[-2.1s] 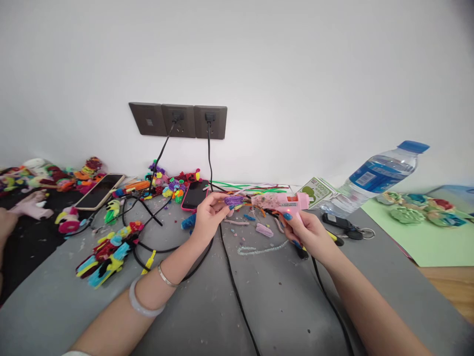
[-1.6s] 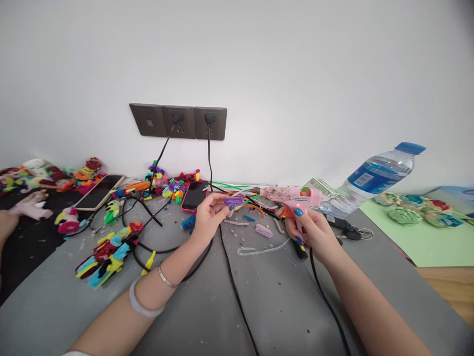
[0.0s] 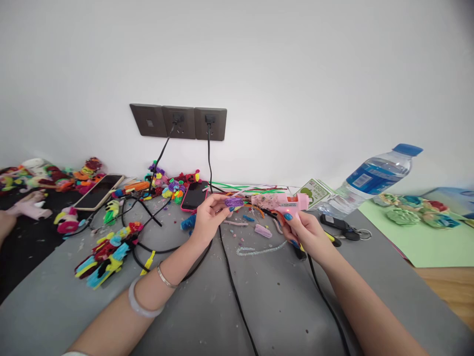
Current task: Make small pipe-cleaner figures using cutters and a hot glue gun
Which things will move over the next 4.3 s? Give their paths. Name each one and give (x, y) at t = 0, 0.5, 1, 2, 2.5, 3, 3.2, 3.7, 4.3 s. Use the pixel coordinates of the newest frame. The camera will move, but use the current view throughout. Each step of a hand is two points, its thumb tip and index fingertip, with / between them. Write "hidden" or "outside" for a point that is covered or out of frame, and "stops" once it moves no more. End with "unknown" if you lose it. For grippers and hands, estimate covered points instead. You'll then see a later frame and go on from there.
pink hot glue gun with orange trigger: (287, 206) (299, 198) (302, 195) (282, 207) (283, 206) (284, 205) (284, 205) (290, 203) (384, 213)
right hand: (285, 212)/(285, 230) (297, 203)/(290, 219) (302, 200)/(286, 211) (280, 214)/(287, 238) (281, 213)/(282, 231) (282, 211)/(281, 229) (282, 211)/(282, 228) (287, 208)/(286, 227) (361, 221)/(359, 233)

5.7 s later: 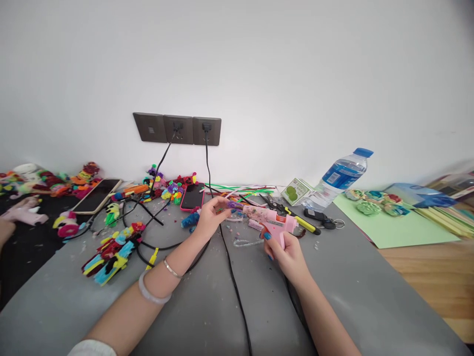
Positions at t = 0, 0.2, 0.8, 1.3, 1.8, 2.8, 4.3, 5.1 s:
pink hot glue gun with orange trigger: (274, 222) (273, 222) (276, 221) (278, 222) (290, 223) (375, 265) (365, 258) (365, 258)
light pink pipe-cleaner coil: (255, 224) (255, 224) (255, 224) (255, 224) (255, 224) (255, 224) (257, 203) (260, 201)
right hand: (263, 234)/(263, 246) (261, 233)/(265, 248) (265, 232)/(272, 252) (266, 233)/(274, 253) (280, 232)/(281, 244) (356, 279)/(367, 280) (257, 206)/(255, 205) (261, 202)/(259, 194)

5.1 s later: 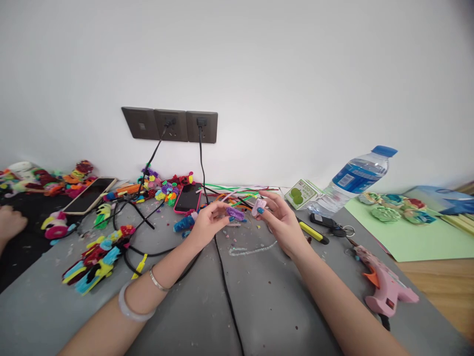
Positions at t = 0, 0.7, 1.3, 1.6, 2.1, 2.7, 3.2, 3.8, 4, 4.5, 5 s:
purple pipe-cleaner coil: (236, 214) (237, 215) (238, 216) (237, 216) (238, 217) (237, 217) (237, 218) (236, 217) (236, 219) (236, 220) (236, 226)
light pink pipe-cleaner coil: (258, 207) (253, 210) (253, 210) (254, 210) (246, 215) (243, 217) (242, 218) (242, 218) (243, 220) (242, 221) (242, 229)
left hand: (231, 219)/(230, 209) (234, 220)/(232, 211) (236, 221)/(233, 213) (236, 221)/(232, 213) (237, 222)/(234, 213) (237, 223)/(233, 214) (237, 224)/(233, 219) (237, 223)/(230, 218) (237, 224)/(230, 219) (238, 225)/(231, 220) (238, 231)/(233, 227)
right hand: (259, 207)/(258, 198) (254, 212)/(252, 209) (253, 214)/(258, 213) (253, 213)/(258, 212) (250, 216)/(250, 215) (247, 219)/(247, 219) (247, 221)/(247, 220) (249, 220)/(247, 222) (249, 220)/(248, 220) (244, 222)/(246, 221) (243, 230)/(245, 228)

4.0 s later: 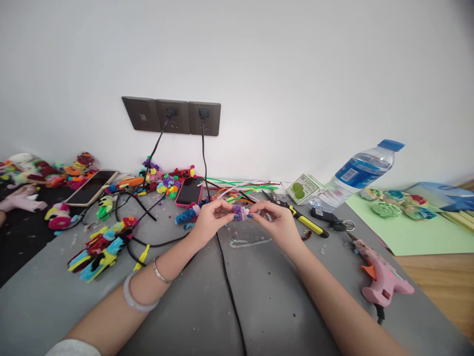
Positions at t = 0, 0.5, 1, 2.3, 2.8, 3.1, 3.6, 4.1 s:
right hand: (251, 213)/(249, 213) (246, 215)/(248, 214) (244, 222)/(246, 221) (241, 223)/(245, 225) (242, 218)/(246, 215) stops

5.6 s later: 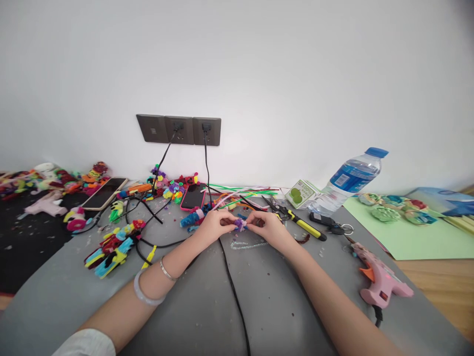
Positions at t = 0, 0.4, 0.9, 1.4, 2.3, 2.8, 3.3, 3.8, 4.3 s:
purple pipe-cleaner coil: (238, 224) (238, 224) (238, 224) (238, 225) (239, 215) (240, 216) (246, 213) stops
left hand: (236, 227)/(241, 223) (236, 227)/(241, 223) (236, 227)/(242, 222) (237, 227)/(242, 223) (238, 216)/(236, 214) (238, 217)/(237, 215) (233, 208)/(236, 211) (233, 207)/(235, 208) (240, 224)/(240, 206)
right hand: (246, 225)/(247, 228) (246, 225)/(246, 228) (245, 225)/(247, 229) (244, 225)/(246, 229) (242, 223)/(236, 214) (242, 224)/(237, 217) (245, 218)/(245, 213) (243, 219)/(240, 210) (244, 220)/(239, 211)

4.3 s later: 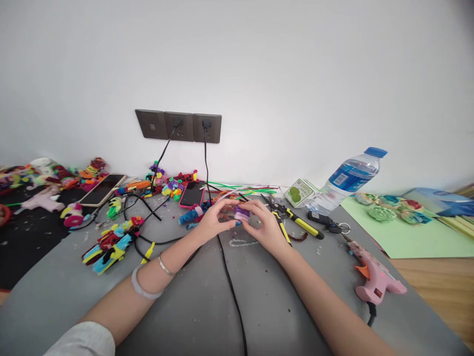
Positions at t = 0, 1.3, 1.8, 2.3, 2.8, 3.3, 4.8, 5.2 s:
light pink pipe-cleaner coil: (241, 218) (240, 215) (240, 215) (240, 216) (239, 217) (239, 217) (231, 212) (232, 213)
left hand: (238, 222)/(239, 204) (234, 218)/(236, 208) (232, 218)/(236, 208) (232, 219)/(235, 211) (233, 219)/(234, 212) (233, 219)/(235, 211) (235, 218)/(242, 207) (236, 218)/(240, 202)

